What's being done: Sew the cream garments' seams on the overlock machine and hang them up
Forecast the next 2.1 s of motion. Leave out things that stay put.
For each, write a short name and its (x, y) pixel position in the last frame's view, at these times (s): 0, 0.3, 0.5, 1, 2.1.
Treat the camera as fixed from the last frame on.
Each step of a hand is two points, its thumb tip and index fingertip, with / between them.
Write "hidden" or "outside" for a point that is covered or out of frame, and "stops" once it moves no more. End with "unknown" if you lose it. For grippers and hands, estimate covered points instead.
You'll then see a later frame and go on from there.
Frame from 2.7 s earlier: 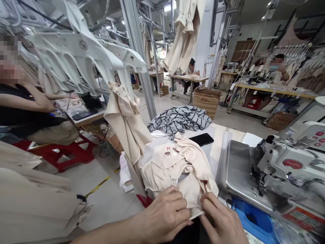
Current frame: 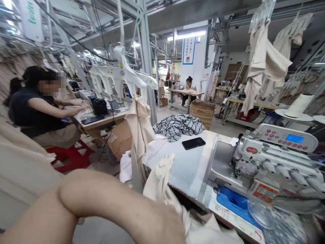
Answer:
cream garment: (175, 207) (192, 188) (180, 188) (189, 190) (220, 198)
left hand: outside (173, 238)/(171, 239) (185, 162)/(185, 166) (194, 160)/(190, 162) (228, 163)/(230, 170)

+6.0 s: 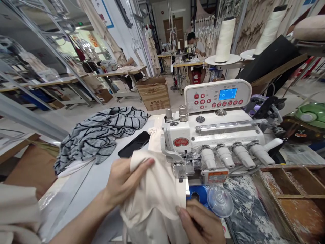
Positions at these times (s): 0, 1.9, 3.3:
cream garment: (152, 203) (130, 218) outside
right hand: (180, 208)/(176, 225) (183, 223)/outside outside

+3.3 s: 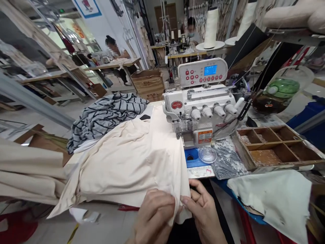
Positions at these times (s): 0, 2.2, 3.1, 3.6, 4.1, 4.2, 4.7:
cream garment: (129, 166) (122, 134) (153, 143) (127, 154) (111, 161) (115, 157) (123, 154)
left hand: (172, 206)/(175, 212) (171, 114)/(172, 119) unknown
right hand: (181, 197)/(181, 187) (170, 153)/(168, 152) (160, 159)/(164, 158) unknown

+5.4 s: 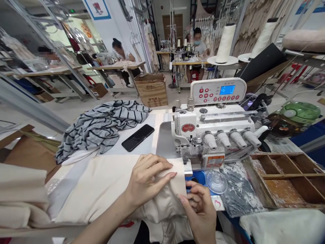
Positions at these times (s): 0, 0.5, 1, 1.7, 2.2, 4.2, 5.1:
cream garment: (119, 190) (120, 189) (121, 187) (121, 185) (123, 186) stops
small white label: hidden hidden hidden hidden hidden (162, 205) (168, 211)
left hand: (173, 170)/(172, 167) (172, 163)/(170, 163) (173, 170)/(176, 174) (179, 162)/(177, 166) (178, 157)/(178, 160) (166, 193)/(175, 196) (163, 216)/(175, 205)
right hand: (180, 194)/(187, 193) (177, 192)/(181, 200) (178, 193)/(183, 202) (181, 192)/(180, 205) (185, 191)/(185, 204) (184, 214)/(166, 217) (177, 206)/(173, 215)

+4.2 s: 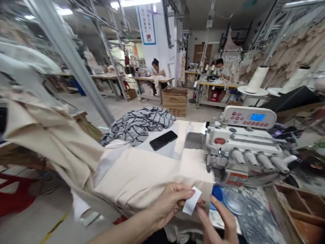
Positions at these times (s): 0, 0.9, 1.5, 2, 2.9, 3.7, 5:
cream garment: (147, 178) (147, 178) (147, 178) (147, 178) (147, 178) (148, 180) (153, 184)
small white label: (192, 201) (199, 206) (201, 218) (201, 217) (205, 199) (209, 176) hidden
left hand: (200, 190)/(201, 199) (198, 207)/(202, 205) (205, 214)/(203, 221) (206, 217)/(200, 208) (204, 193)/(200, 187) (202, 166)/(202, 161) (161, 190)/(161, 191)
right hand: (209, 216)/(196, 212) (206, 205)/(204, 211) (214, 212)/(208, 217) (224, 228)/(215, 225) (209, 203)/(206, 208) (222, 189)/(211, 176) (224, 232)/(221, 232)

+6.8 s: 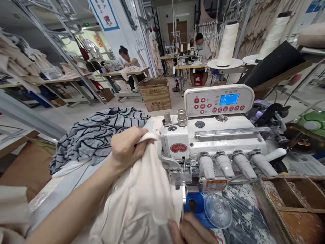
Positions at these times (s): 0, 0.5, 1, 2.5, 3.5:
cream garment: (140, 200) (139, 193) (145, 198) (145, 199) (137, 175)
left hand: (148, 133)/(149, 137) (166, 212)/(176, 203) (116, 173)/(125, 155) (158, 148)/(159, 143) (162, 200)/(176, 200)

